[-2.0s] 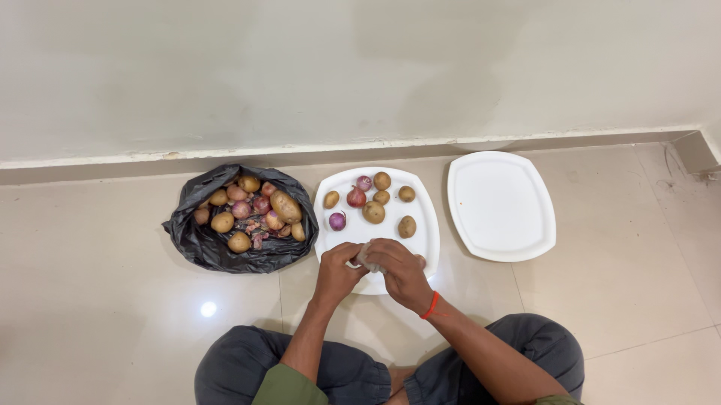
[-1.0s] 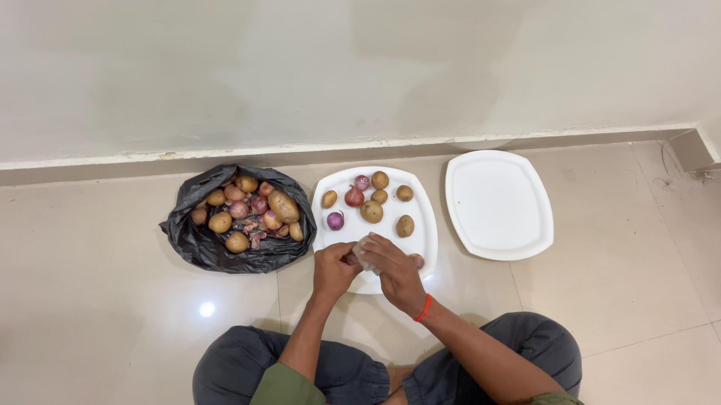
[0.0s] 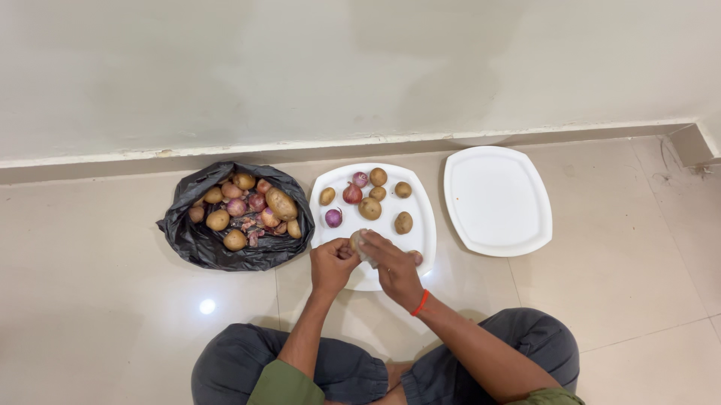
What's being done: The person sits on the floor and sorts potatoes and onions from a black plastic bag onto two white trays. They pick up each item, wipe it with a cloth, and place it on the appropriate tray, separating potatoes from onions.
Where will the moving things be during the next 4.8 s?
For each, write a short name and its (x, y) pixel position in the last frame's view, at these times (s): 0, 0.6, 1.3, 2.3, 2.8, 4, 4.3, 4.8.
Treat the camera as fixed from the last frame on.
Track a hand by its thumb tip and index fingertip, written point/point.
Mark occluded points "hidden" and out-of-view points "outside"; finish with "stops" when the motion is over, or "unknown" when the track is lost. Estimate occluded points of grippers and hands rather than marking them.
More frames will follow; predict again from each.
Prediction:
grey-brown cloth: (365, 249) (381, 248) (371, 246) (378, 250) (376, 251) (370, 248) (376, 251) (374, 253)
left hand: (362, 250)/(358, 247) (369, 253)/(361, 238) stops
right hand: (384, 259)/(361, 243) (386, 242)/(378, 233) (375, 250)/(368, 234) (374, 245)/(371, 228) (379, 241)/(372, 229) (373, 250)/(369, 233) (378, 241)/(370, 233) (372, 247)/(365, 228)

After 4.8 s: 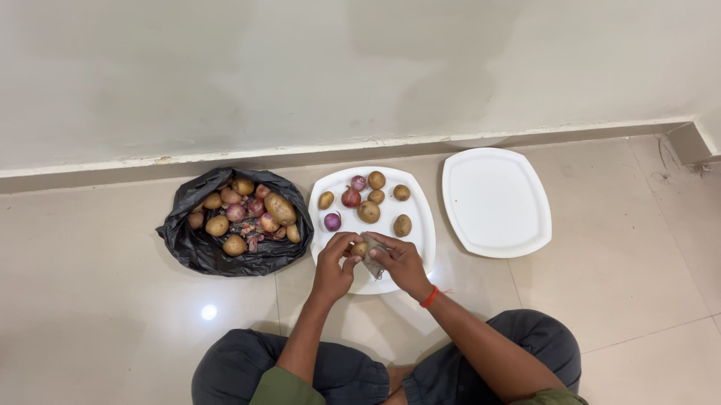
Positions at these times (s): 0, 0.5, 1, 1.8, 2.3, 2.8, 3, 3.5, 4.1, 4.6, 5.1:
grey-brown cloth: (374, 256) (376, 254) (381, 253) (373, 249) (375, 248) (375, 251) (378, 251) (361, 252) (380, 252) (379, 253) (357, 257)
left hand: (359, 258)/(360, 239) (366, 259)/(362, 240) (372, 263)/(366, 236) (369, 258)/(359, 238) (376, 265)/(367, 244) (378, 267)/(370, 245) (377, 265)/(368, 244) (365, 257)/(357, 239) (368, 255)/(355, 241) (365, 252)/(358, 237) (359, 259)/(357, 237)
right hand: (371, 250)/(365, 231) (375, 247)/(369, 233) (381, 241)/(370, 236) (381, 257)/(371, 237) (387, 254)/(371, 241) (388, 256)/(375, 246) (388, 256)/(375, 247) (386, 267)/(361, 250) (388, 251)/(377, 231) (385, 252)/(373, 234) (370, 269)/(355, 263)

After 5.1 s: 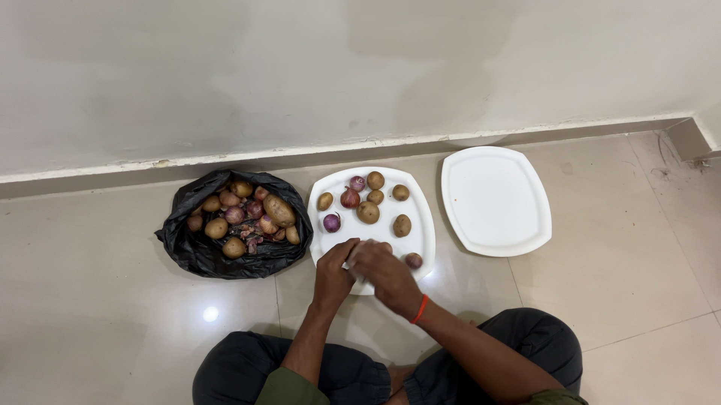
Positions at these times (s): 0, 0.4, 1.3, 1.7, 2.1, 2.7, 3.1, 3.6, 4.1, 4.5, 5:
grey-brown cloth: (356, 258) (376, 249) (379, 253) (379, 255) (360, 258) (362, 250) (370, 252) (377, 258) (376, 248) (376, 249) (375, 255)
right hand: (370, 270)/(354, 263) (384, 258)/(367, 239) (388, 254)/(374, 233) (380, 252)/(368, 240) (380, 271)/(355, 263) (381, 263)/(360, 245) (385, 266)/(363, 242) (382, 255)/(372, 240) (384, 255)/(370, 235) stops

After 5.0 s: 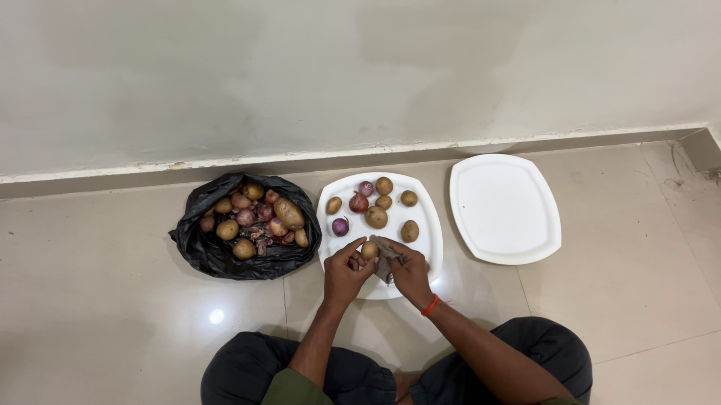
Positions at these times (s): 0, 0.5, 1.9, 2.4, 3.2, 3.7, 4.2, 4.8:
grey-brown cloth: (383, 259) (375, 257) (382, 260) (378, 262) (383, 260) (386, 255) (384, 256) (361, 264)
left hand: (375, 261)/(367, 240) (378, 265)/(372, 256) (372, 256)/(366, 248) (371, 258)/(363, 240) (374, 260)/(369, 243) (381, 259)/(375, 254) (376, 259)/(367, 239) (364, 256)/(367, 237)
right hand: (391, 259)/(379, 238) (389, 264)/(370, 248) (391, 260)/(380, 239) (386, 262)/(374, 238) (390, 258)/(381, 237) (391, 258)/(379, 235) (394, 258)/(383, 234) (375, 275)/(358, 267)

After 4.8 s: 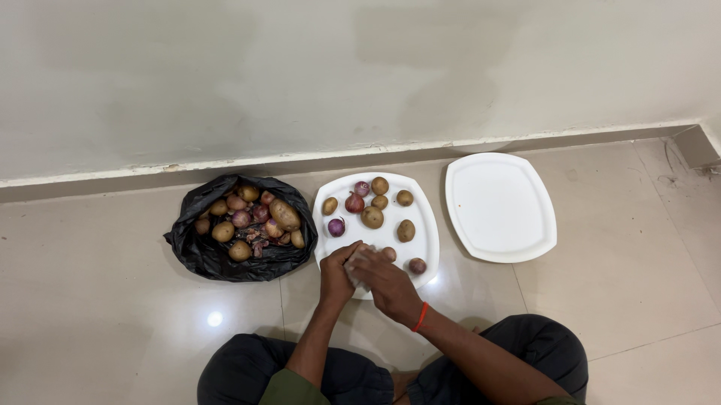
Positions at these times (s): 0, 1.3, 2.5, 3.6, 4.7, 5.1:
grey-brown cloth: (357, 266) (358, 264) (375, 285) (416, 286) (400, 286) (402, 279)
medium brown potato: (223, 231) (223, 231) (223, 231) (223, 231) (217, 245) (329, 269)
left hand: (361, 258)/(363, 239) (367, 265)/(361, 251) (357, 252)/(344, 250) (278, 243)/(271, 237) (236, 229)/(208, 220) (335, 246)/(312, 218)
right hand: (372, 277)/(355, 269) (378, 275)/(355, 259) (384, 277)/(369, 271) (426, 282)/(413, 271) (409, 281)/(396, 270) (411, 276)/(400, 263)

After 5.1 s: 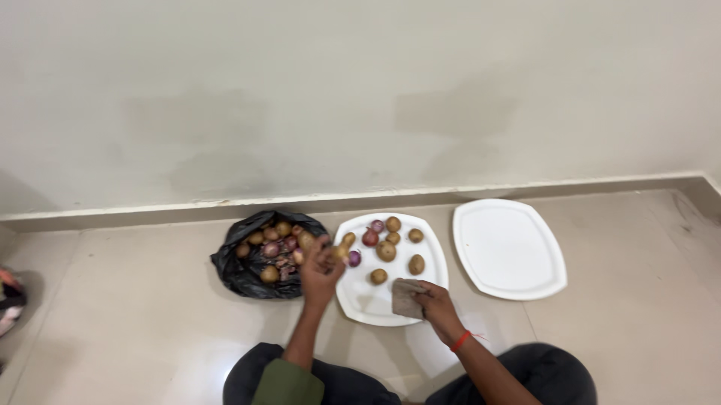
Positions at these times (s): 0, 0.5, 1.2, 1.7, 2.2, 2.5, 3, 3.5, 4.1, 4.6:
grey-brown cloth: (407, 298) (408, 268) (398, 281) (388, 266) (389, 265) (386, 269) (397, 272) (394, 268) (392, 265) (387, 269)
medium brown potato: (337, 254) (381, 265) (383, 260) (380, 259) (378, 261) (383, 286) (373, 255) stops
left hand: (347, 260)/(329, 236) (366, 262)/(380, 255) (388, 273)/(385, 261) (372, 269)/(387, 268) (371, 269)/(386, 268) (378, 279)/(390, 279) (367, 268)/(374, 259) (373, 271)/(383, 263) stops
right hand: (415, 295)/(406, 285) (418, 270)/(410, 252) (400, 274)/(391, 265) (406, 274)/(389, 258) (407, 276)/(390, 256) (403, 282)/(386, 264) (406, 271)/(398, 258) (400, 278)/(393, 259) (405, 276)/(390, 259) (403, 277)/(385, 263)

